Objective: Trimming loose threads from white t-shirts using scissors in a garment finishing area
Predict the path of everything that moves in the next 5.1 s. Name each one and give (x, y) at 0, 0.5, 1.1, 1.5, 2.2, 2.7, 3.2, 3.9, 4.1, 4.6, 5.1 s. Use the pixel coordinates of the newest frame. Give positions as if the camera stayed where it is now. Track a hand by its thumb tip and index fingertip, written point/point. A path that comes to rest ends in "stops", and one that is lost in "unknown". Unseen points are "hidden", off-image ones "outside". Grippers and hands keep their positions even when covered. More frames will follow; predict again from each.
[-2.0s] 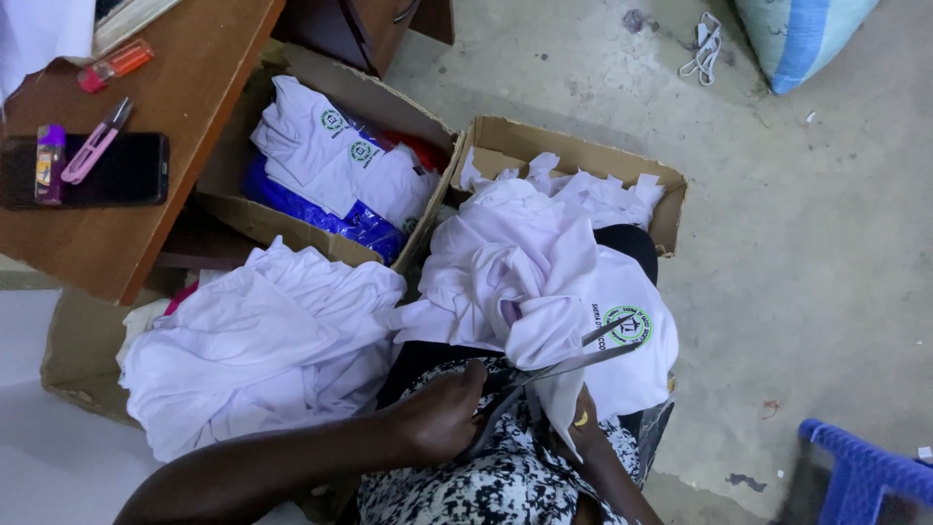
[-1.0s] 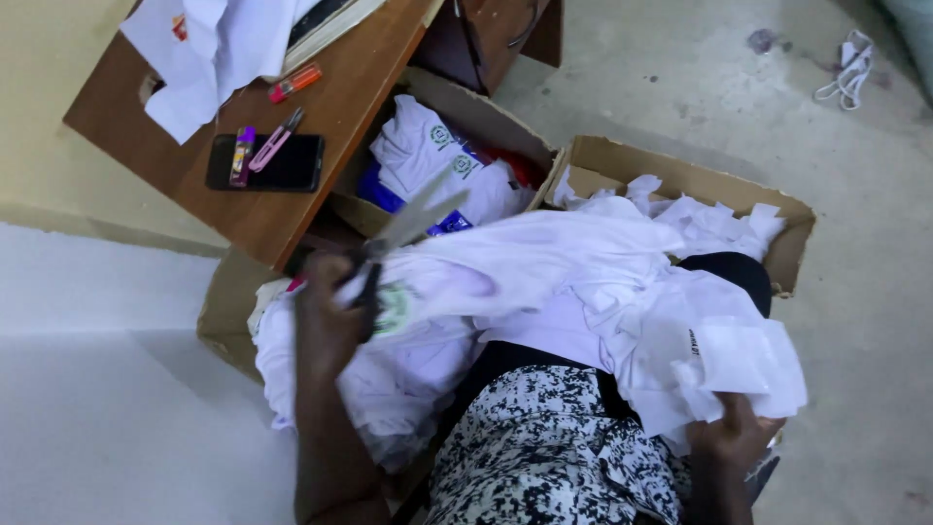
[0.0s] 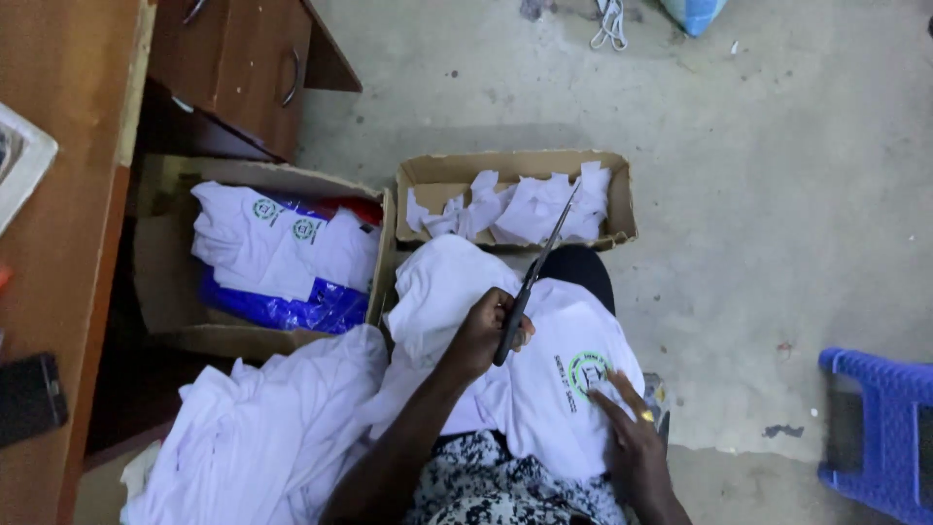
large black-handled scissors: (526, 287) (513, 299) (506, 289) (520, 344) (458, 374) (442, 417) (437, 342) (438, 304) (463, 353) (454, 333) (487, 306)
white t-shirt with green logo: (539, 357) (543, 312) (555, 354) (487, 403) outside (489, 440) (490, 457) (529, 426) (499, 431) (503, 398) (524, 402)
white embroidery backing piece: hidden hidden hidden hidden hidden hidden (523, 416) (632, 370) (588, 369) (574, 370) (572, 394)
left hand: (521, 329)/(514, 317) (521, 347)/(514, 332) (522, 340)/(505, 322) (532, 418)/(510, 380) (484, 474)/(511, 390) (485, 492)/(489, 436) (454, 392)/(431, 367) (456, 348)/(437, 333) (485, 390)/(482, 374) (499, 391)/(487, 365) (511, 371)/(491, 334)
right hand: (614, 425)/(600, 388) (586, 226)/(590, 223) (621, 354)/(613, 367) (555, 429)/(562, 417) (622, 410)/(615, 392) (500, 407)/(490, 410) (560, 410)/(564, 384) (710, 395)/(695, 395) (660, 374)/(657, 358) (596, 422)/(606, 388) (593, 456)/(600, 454)

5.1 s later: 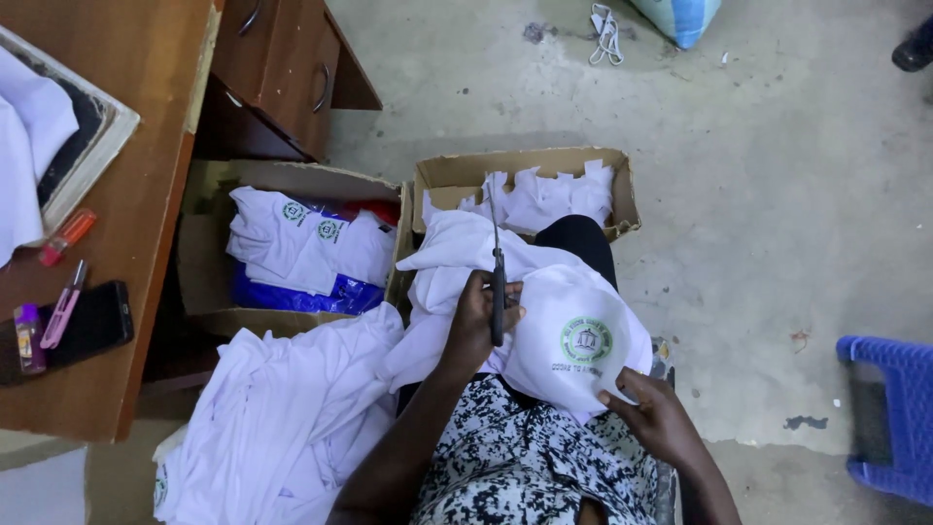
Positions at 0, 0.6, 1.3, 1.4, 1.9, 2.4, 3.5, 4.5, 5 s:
large black-handled scissors: (499, 260) (474, 231) (475, 272) (452, 264) (472, 241) (479, 426) (489, 396) (496, 383) (493, 374)
white t-shirt with green logo: (532, 306) (528, 290) (498, 299) (508, 297) (526, 301) (498, 283) (475, 294) (471, 294) (496, 282)
white embroidery backing piece: (580, 338) (568, 302) (543, 291) (544, 293) (567, 317) (579, 272) (574, 308) (570, 353) (589, 350)
left hand: (522, 316)/(503, 288) (495, 293)/(491, 268) (508, 307)/(475, 275) (504, 301)/(469, 268) (495, 288)/(463, 264) (459, 463)/(446, 458) (480, 439)/(464, 424) (494, 444)/(477, 405) (460, 424)/(448, 397)
right hand: (604, 398)/(611, 398) (568, 380)/(571, 346) (562, 330)/(564, 323) (562, 335)/(572, 328) (589, 339)/(579, 351) (578, 295)/(565, 291) (545, 369)/(541, 363) (531, 400)/(533, 414) (571, 356)/(585, 362)

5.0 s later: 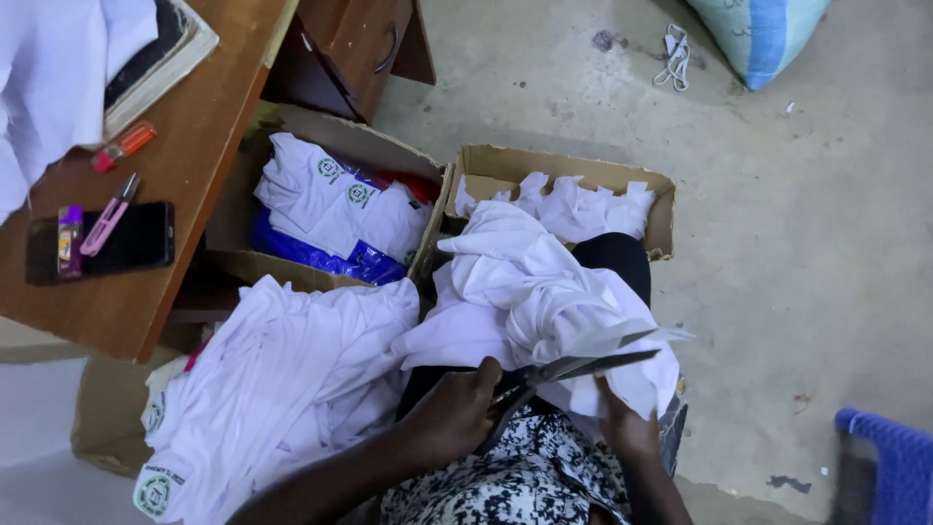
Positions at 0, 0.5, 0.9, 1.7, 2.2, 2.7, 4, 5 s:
large black-handled scissors: (536, 375) (516, 392) (532, 402) (543, 400) (543, 404) (542, 401) (539, 378) (557, 406)
white embroidery backing piece: (620, 372) (617, 373) (666, 359) (650, 373) (651, 380) (641, 383) (646, 388) (657, 385)
left hand: (493, 416)/(487, 387) (459, 397)/(466, 371) (503, 435)/(484, 421) (493, 436)/(495, 400) (492, 435)/(496, 403) (495, 436)/(497, 403) (475, 397)/(487, 366) (506, 440)/(501, 407)
right hand: (604, 374)/(609, 383) (592, 378)/(603, 362) (647, 378)/(659, 346) (628, 409)/(629, 388) (625, 412)/(621, 394) (614, 415)/(617, 392) (702, 381)/(655, 369) (637, 413)/(636, 397)

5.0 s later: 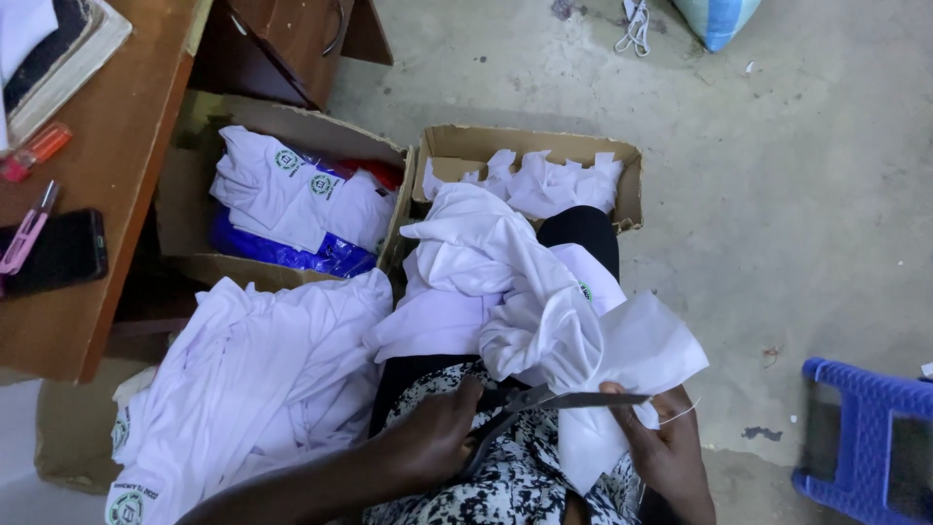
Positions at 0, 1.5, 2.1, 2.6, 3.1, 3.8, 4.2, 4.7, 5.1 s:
large black-handled scissors: (528, 401) (486, 380) (493, 407) (500, 408) (515, 359) (343, 351) (114, 396) (553, 306) (505, 300)
white t-shirt with green logo: (510, 277) (503, 283) (509, 287) (491, 289) (489, 284) (406, 333) (268, 396) stops
white t-shirt with green logo: (588, 284) (588, 284) (588, 284) (588, 284) (588, 284) (588, 284) (588, 284) (552, 310) (504, 300)
white embroidery backing piece: (627, 372) (601, 395) (593, 424) (572, 438) (570, 425) (650, 379) (659, 317) (668, 359) (523, 412)
left hand: (478, 440)/(472, 406) (432, 409)/(435, 378) (440, 451)/(440, 420) (450, 449)/(444, 410) (476, 399)/(470, 367) (333, 401)/(326, 353) (118, 481)/(64, 477) (543, 359)/(526, 331) (479, 344)/(464, 317)
right hand: (608, 402)/(607, 386) (625, 385)/(579, 370) (585, 393)/(595, 390) (558, 419)/(561, 400) (557, 399)/(563, 394) (658, 344)/(654, 342) (623, 305)/(631, 302) (623, 354)/(626, 339) (511, 418)/(490, 384)

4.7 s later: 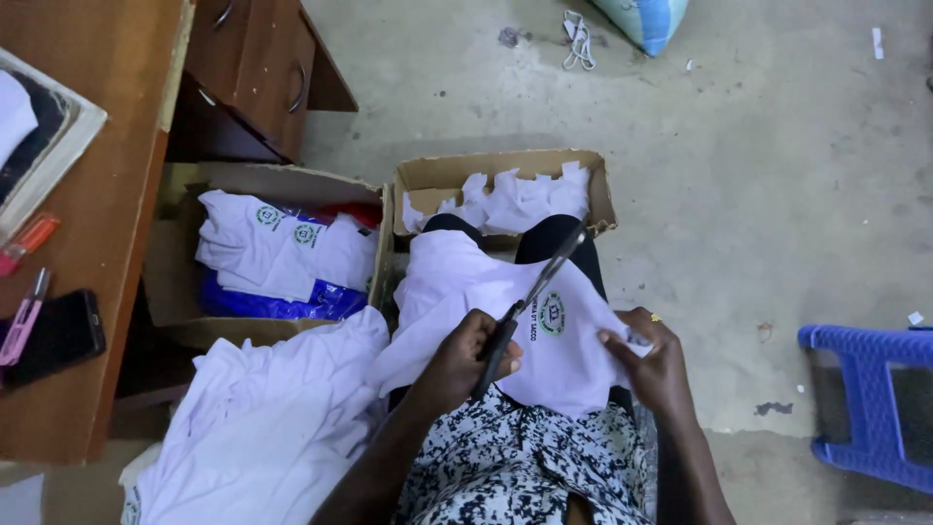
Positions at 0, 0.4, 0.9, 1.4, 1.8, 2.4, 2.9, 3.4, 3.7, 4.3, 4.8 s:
large black-handled scissors: (519, 309) (478, 310) (489, 312) (458, 288) (495, 318) (398, 254) (489, 304) (410, 279) (399, 276) (366, 253) (401, 185)
white t-shirt with green logo: (510, 314) (467, 311) (463, 328) (488, 338) (481, 331) (505, 316) (507, 299) (483, 311) (473, 304) (470, 311) (487, 301)
white embroidery backing piece: (639, 343) (506, 416) (528, 394) (601, 387) (556, 343) (663, 327) (634, 339) (610, 353) (549, 367) (565, 324) (570, 315)
white embroidery backing piece: hidden hidden hidden hidden hidden (591, 296) (586, 290) (499, 316) (483, 313) (481, 279) (527, 272)
left hand: (516, 362)/(498, 337) (460, 356)/(441, 332) (480, 355)/(450, 330) (475, 348)/(459, 324) (512, 364)/(488, 343) (424, 296)/(405, 285) (510, 358)/(502, 332) (442, 329)/(436, 313) (425, 322)/(424, 320) (427, 282)/(388, 265) (444, 221)/(409, 209)
right hand: (595, 345)/(597, 330) (496, 423)/(471, 394) (520, 408)/(512, 385) (582, 394)/(569, 382) (525, 353)/(517, 326) (635, 304)/(632, 292) (625, 321)/(619, 310) (590, 343)/(608, 294) (536, 364)/(519, 329) (530, 299)/(537, 316) (553, 313)/(555, 309)

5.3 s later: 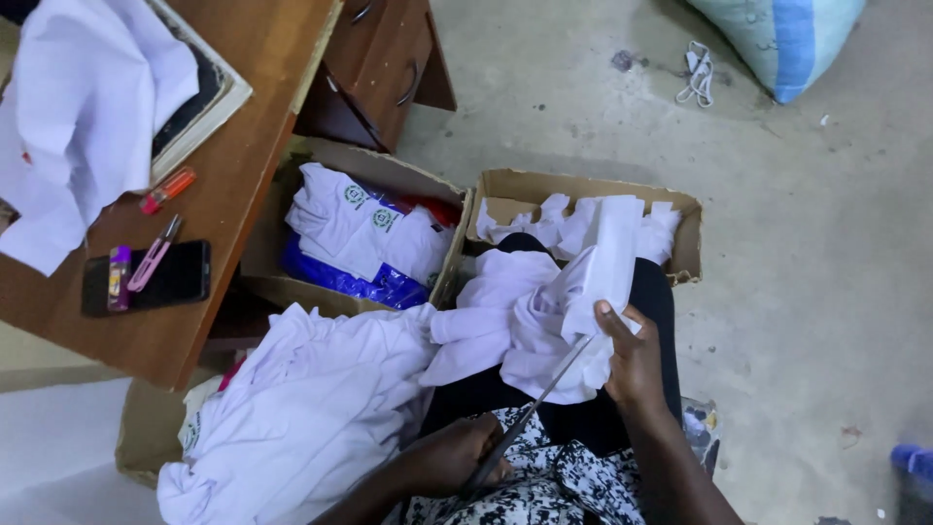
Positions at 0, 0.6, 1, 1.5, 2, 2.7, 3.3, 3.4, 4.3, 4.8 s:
large black-handled scissors: (522, 420) (527, 400) (531, 401) (536, 391) (521, 379) (503, 412) (510, 427) (505, 430) (512, 431) (497, 390)
white t-shirt with green logo: (525, 321) (493, 323) (482, 326) (475, 330) (475, 318) (520, 321) (493, 324) (492, 325) (476, 335) (492, 318)
white embroidery backing piece: (628, 324) (604, 379) (598, 407) (588, 422) (582, 407) hidden hidden hidden hidden hidden
white embroidery backing piece: (609, 262) (601, 292) (606, 312) (602, 334) (584, 340) (632, 378) (625, 385) (620, 388) (587, 427) (611, 407)
left hand: (507, 474)/(491, 458) (514, 456)/(496, 445) (520, 451)/(505, 432) (521, 454)/(507, 424) (499, 432)/(485, 414) (445, 428)/(448, 409) (467, 475)/(459, 442) (467, 475)/(457, 449) (480, 481)/(471, 451) (467, 430)/(460, 401)
right hand: (604, 312)/(588, 305) (577, 357)/(568, 351) (567, 387)/(561, 381) (558, 401)/(553, 394) (559, 393)/(561, 384) (615, 389)/(621, 369) (611, 411)/(611, 388) (603, 412)/(611, 381) (566, 445)/(575, 419) (623, 388)/(613, 382)

